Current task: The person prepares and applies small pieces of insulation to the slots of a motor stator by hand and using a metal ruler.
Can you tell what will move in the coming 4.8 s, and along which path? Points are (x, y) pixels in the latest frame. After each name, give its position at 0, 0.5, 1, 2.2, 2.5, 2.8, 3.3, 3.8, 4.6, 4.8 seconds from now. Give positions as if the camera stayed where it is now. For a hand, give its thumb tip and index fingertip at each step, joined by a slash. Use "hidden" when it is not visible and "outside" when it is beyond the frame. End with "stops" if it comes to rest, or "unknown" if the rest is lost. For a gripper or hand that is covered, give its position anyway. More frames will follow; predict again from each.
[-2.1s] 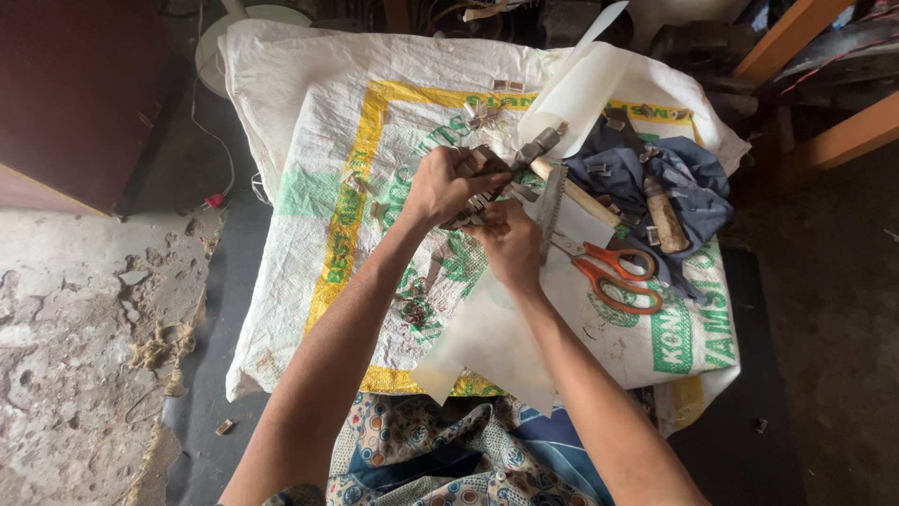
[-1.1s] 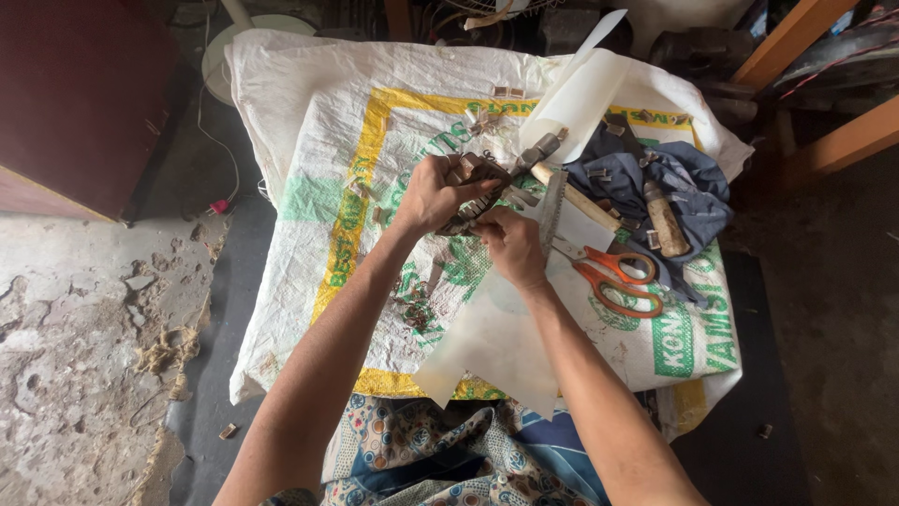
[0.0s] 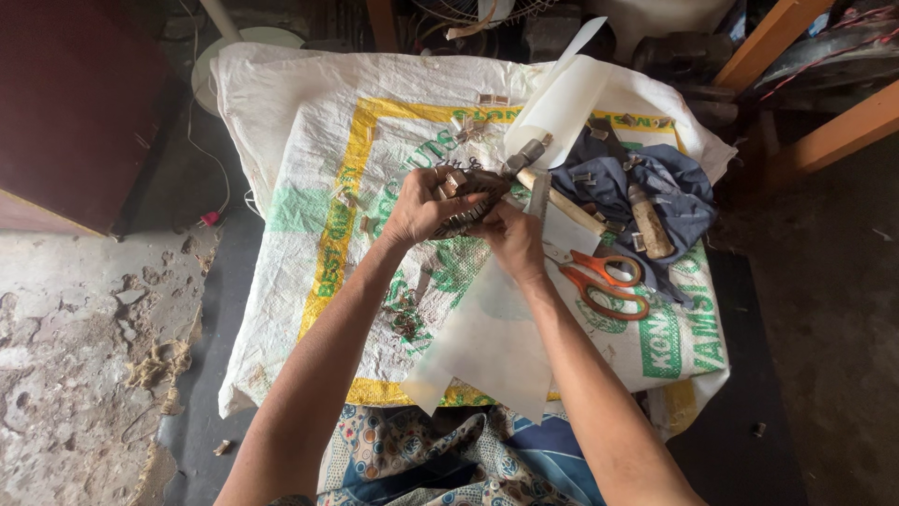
brown metal motor stator: (466, 198) (467, 197) (470, 198) (469, 193) (467, 193) (467, 191) (470, 192) (468, 192) (482, 182) (462, 193)
small white insulation piece: hidden hidden hidden (473, 231) (469, 229) (469, 229) (471, 230) (487, 221) (512, 206) (508, 208)
left hand: (477, 203)/(468, 188) (477, 197)/(467, 183) (484, 198)/(464, 159) (484, 192)/(473, 197) (486, 196)/(477, 191) (487, 194)/(472, 192) (490, 197)/(471, 196) (486, 198)/(472, 196) (500, 189)/(474, 182) (484, 199)/(461, 176)
right hand: (471, 226)/(477, 210) (470, 224)/(477, 217) (467, 230)/(475, 222) (472, 227)/(475, 223) (471, 225)/(473, 221) (477, 225)/(474, 222) (478, 227)/(475, 225) (475, 222)/(472, 219) (518, 211)/(518, 203) (518, 218)/(520, 213)

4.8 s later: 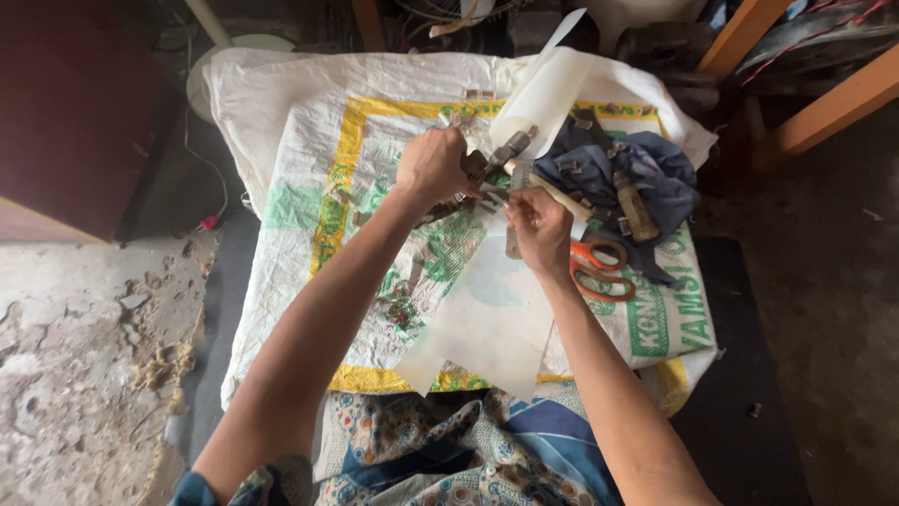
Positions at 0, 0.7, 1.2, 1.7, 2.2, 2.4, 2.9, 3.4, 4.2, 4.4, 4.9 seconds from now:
small white insulation piece: (499, 198) (492, 212) (507, 216) (495, 236) (489, 231) (495, 227) (499, 243) (484, 239) (489, 243) (491, 241) hidden
metal ruler: (517, 208) (517, 208) (517, 208) (517, 208) (510, 213) (513, 223) (510, 222) (510, 222) (510, 222) (510, 222) (498, 223)
left hand: (476, 191)/(454, 169) (476, 199)/(443, 184) (455, 178)/(448, 147) (479, 255)/(479, 232) (486, 252)/(482, 219) (502, 246)/(488, 212) (494, 234)/(492, 238) (486, 247)/(481, 232) (498, 251)/(490, 237) (498, 251)/(491, 236) (473, 250)/(459, 213)
right hand: (509, 208)/(510, 203) (501, 223)/(500, 220) (506, 211)/(509, 199) (504, 248)/(500, 221) (503, 230)/(501, 226) (514, 210)/(516, 211) (510, 229)/(506, 225) (548, 197)/(544, 183) (549, 207)/(547, 203) (540, 211)/(535, 209) (506, 227)/(487, 220)

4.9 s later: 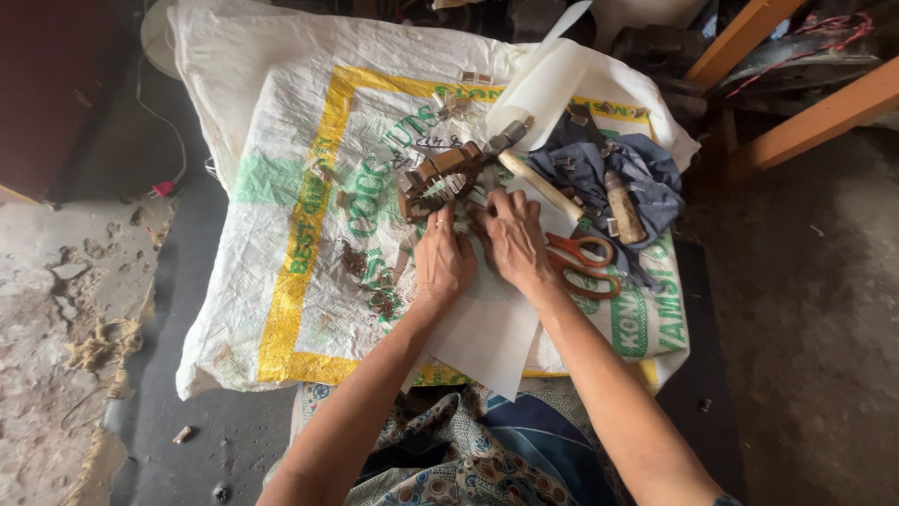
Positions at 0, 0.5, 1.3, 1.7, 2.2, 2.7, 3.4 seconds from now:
small white insulation piece: hidden hidden (474, 218) (480, 240) (478, 237) (480, 245) (475, 249)
left hand: (459, 239)/(446, 200) (472, 249)/(469, 213) (477, 217)/(477, 221) (473, 227)/(472, 237) (476, 231)/(473, 237) (478, 237)/(472, 239) (477, 244)/(464, 248)
right hand: (493, 218)/(473, 209) (474, 224)/(475, 215) (483, 224)/(485, 216) (485, 234)/(482, 230) (482, 233)/(480, 231) (481, 235)/(479, 235) (474, 243)/(474, 242)

